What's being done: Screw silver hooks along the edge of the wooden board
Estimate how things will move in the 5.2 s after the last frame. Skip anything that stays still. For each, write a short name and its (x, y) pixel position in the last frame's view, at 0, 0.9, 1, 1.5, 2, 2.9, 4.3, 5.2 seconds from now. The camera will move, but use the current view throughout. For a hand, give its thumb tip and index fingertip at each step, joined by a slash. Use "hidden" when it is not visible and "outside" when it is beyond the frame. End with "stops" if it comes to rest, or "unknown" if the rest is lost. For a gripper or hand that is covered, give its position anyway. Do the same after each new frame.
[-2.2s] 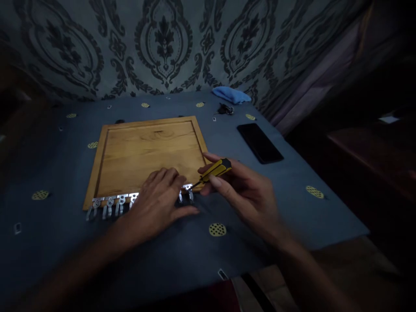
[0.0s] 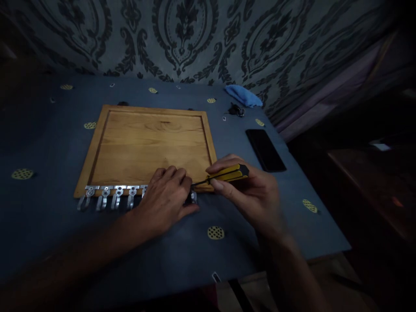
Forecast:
yellow and black screwdriver: (222, 176) (219, 175) (219, 175) (236, 178) (227, 176) (240, 178) (228, 179) (225, 183)
right hand: (209, 178)/(207, 173) (202, 174)/(209, 180) (203, 172)/(211, 179) (222, 172)/(224, 177) (213, 173)/(217, 176) (225, 172)/(227, 177) (213, 178)/(217, 173) (217, 181)/(222, 175)

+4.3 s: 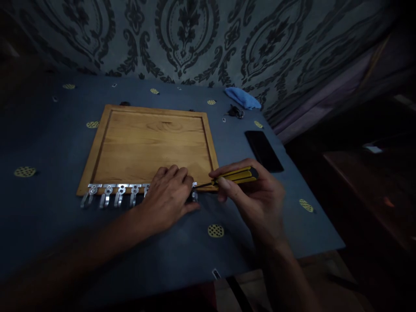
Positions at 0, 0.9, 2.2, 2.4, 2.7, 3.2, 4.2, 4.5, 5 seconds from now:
yellow and black screwdriver: (229, 178) (227, 181) (225, 183) stops
left hand: (198, 205)/(189, 185) (198, 206)/(188, 185) (199, 205)/(188, 186) (199, 206)/(188, 186) (198, 205)/(188, 185) (198, 205)/(188, 186) (199, 204)/(188, 185) (198, 204)/(188, 185) (208, 174)/(211, 167)
right hand: (215, 176)/(219, 172) (219, 179)/(224, 174) (219, 183)/(222, 174) (215, 181)/(225, 177) (217, 184)/(214, 172) (213, 183)/(209, 169) (208, 180)/(215, 177) (214, 183)/(209, 171) (209, 180)/(208, 182)

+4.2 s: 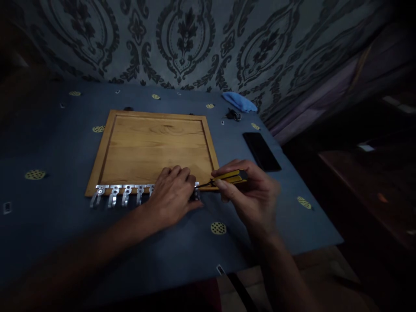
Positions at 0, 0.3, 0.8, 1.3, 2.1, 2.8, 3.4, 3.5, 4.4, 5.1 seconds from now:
yellow and black screwdriver: (226, 179) (227, 180) (226, 181) (219, 177) (225, 178) (231, 179) (239, 172) (237, 173) (228, 171) (228, 172)
left hand: (203, 203)/(191, 186) (202, 203)/(191, 185) (211, 173)/(214, 166) (248, 185)/(255, 186) (252, 159)/(260, 168) (264, 147)/(263, 156) (288, 159)/(270, 171) (280, 155)/(264, 167) (264, 141)/(249, 155) (263, 143)/(250, 159)
right hand: (212, 178)/(218, 175) (217, 181)/(212, 170) (212, 178)/(212, 180) (202, 201)/(203, 181) (200, 202)/(205, 175) (196, 202)/(201, 177) (197, 201)/(198, 184) (196, 202)/(200, 180) (196, 203)/(202, 175) (195, 203)/(202, 174)

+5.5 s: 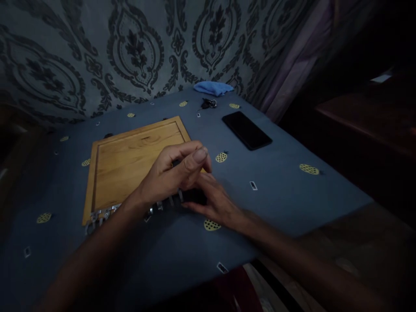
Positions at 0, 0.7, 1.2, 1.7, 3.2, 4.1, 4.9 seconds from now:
yellow and black screwdriver: (176, 166) (178, 174) (168, 175) (176, 173) hidden (171, 173) hidden
left hand: (207, 144)/(207, 170) (175, 182)/(177, 159) (181, 208)/(173, 185) (168, 184)/(169, 169) (204, 129)/(207, 159) (183, 118)/(186, 148) (183, 132)/(191, 156)
right hand: (180, 204)/(179, 185) (175, 182)/(167, 171) (175, 170)/(164, 159) (174, 176)/(174, 159) (194, 185)/(181, 175) (195, 185)/(181, 168) (194, 185)/(181, 168)

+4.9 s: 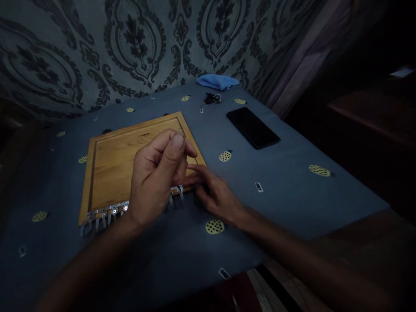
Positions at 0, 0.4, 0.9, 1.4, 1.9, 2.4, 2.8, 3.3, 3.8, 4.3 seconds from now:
left hand: (187, 129)/(195, 156) (194, 136)/(201, 155) (212, 131)/(210, 164) (184, 107)/(194, 155) (177, 124)/(191, 159) (182, 138)/(201, 161) (190, 133)/(207, 162) (235, 138)/(215, 183) (194, 120)/(197, 156) (219, 128)/(209, 171)
right hand: (196, 185)/(183, 167) (197, 185)/(182, 169) (197, 185)/(182, 173) (198, 185)/(183, 170) (197, 186)/(183, 169) (197, 186)/(183, 172) (198, 186)/(184, 180) (197, 185)/(187, 181) (198, 186)/(181, 176) (199, 187)/(184, 180)

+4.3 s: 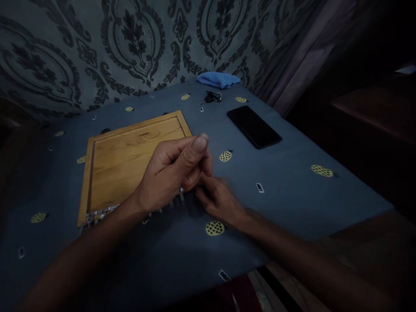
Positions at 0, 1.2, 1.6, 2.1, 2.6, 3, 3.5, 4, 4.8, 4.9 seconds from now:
left hand: (219, 129)/(209, 174) (188, 126)/(194, 166) (191, 127)/(196, 165) (190, 132)/(207, 170) (189, 136)/(207, 174) (202, 143)/(209, 175) (208, 144)/(209, 183) (202, 135)/(206, 175) (163, 128)/(183, 171) (170, 132)/(188, 174)

